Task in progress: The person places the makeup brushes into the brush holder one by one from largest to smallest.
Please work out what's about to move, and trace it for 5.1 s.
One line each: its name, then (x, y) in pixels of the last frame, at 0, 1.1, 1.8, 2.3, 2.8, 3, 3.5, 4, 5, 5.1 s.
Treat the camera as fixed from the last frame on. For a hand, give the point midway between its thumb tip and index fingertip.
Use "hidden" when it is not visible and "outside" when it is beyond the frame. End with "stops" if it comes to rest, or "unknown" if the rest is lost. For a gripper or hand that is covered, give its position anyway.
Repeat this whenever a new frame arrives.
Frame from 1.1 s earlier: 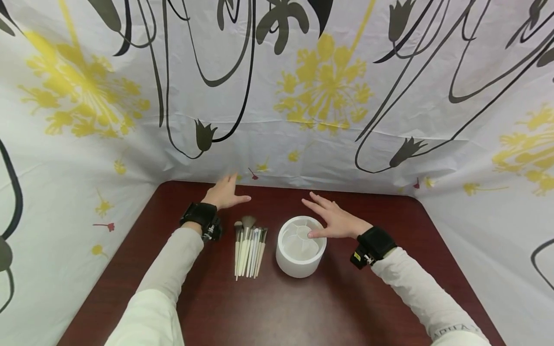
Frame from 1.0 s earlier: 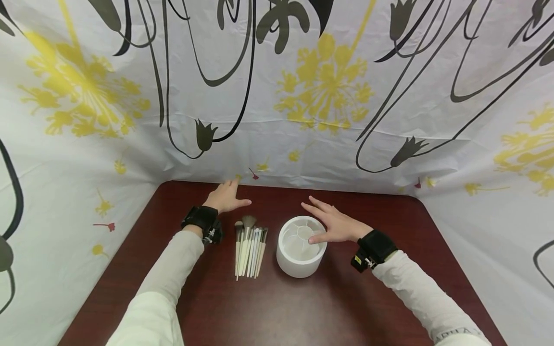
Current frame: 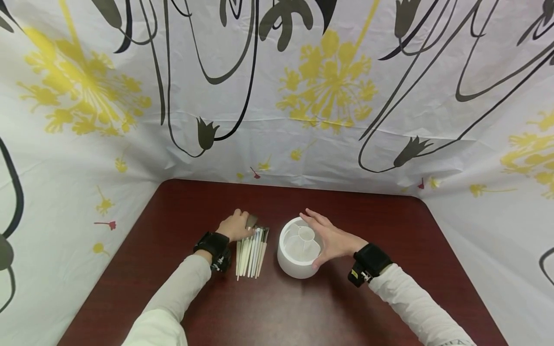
large fan-shaped makeup brush: (247, 244) (247, 243) (247, 243) (245, 241) (250, 221) (256, 213) (271, 205) (286, 204) (297, 214) (297, 216)
left hand: (254, 225) (252, 229) (251, 226) (252, 227) (255, 212) (259, 206) (273, 200) (289, 200) (300, 209) (300, 212)

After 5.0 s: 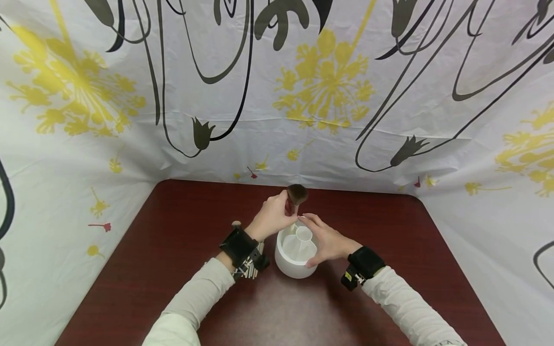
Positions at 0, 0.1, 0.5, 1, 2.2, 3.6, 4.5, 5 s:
left hand: (297, 210) (297, 212) (295, 217) (295, 223) (256, 213) (234, 233) (237, 237) (237, 237)

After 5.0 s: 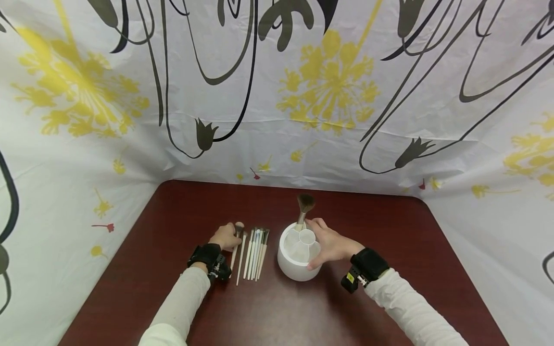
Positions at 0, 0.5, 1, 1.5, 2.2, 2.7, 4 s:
round tan-bristled makeup brush: (235, 246) (233, 241) (231, 231) (247, 218) (273, 210) (283, 213) (293, 225)
left hand: (240, 238) (239, 229) (237, 217) (250, 204) (275, 196) (285, 199) (294, 212)

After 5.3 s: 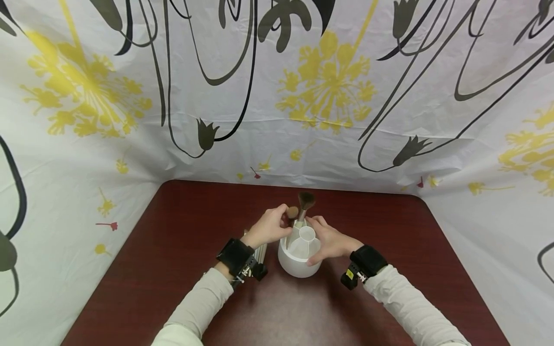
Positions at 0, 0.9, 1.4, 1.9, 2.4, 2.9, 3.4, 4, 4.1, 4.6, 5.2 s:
round tan-bristled makeup brush: (290, 229) (287, 229) (303, 217) stops
left hand: (293, 226) (289, 229) (281, 228) (267, 221) (266, 229) (270, 233) (270, 232) (273, 232) (273, 233) (275, 236) (277, 236)

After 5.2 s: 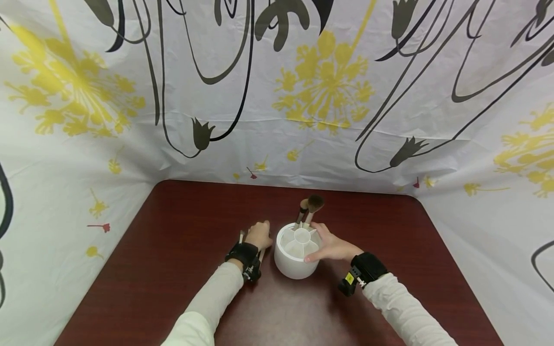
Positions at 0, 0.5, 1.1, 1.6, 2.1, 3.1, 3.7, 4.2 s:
small dark-bristled makeup brush: (262, 253) (262, 250) (263, 247) (264, 240) (268, 229) (282, 216) (285, 223) (284, 227)
left hand: (273, 237) (273, 233) (273, 226) (274, 219) (276, 209) (287, 199) (290, 208) (290, 214)

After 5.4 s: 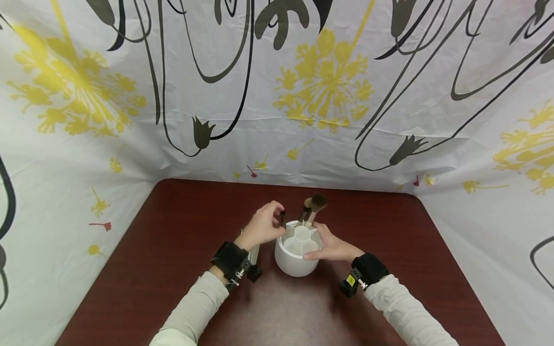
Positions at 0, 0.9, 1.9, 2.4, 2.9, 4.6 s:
small dark-bristled makeup brush: (284, 227) (298, 217) stops
thin white makeup brush: hidden (239, 255) (239, 255) (238, 254) (236, 251) (245, 235)
left hand: (286, 221) (247, 216) (241, 233) (243, 239) (242, 239) (251, 222)

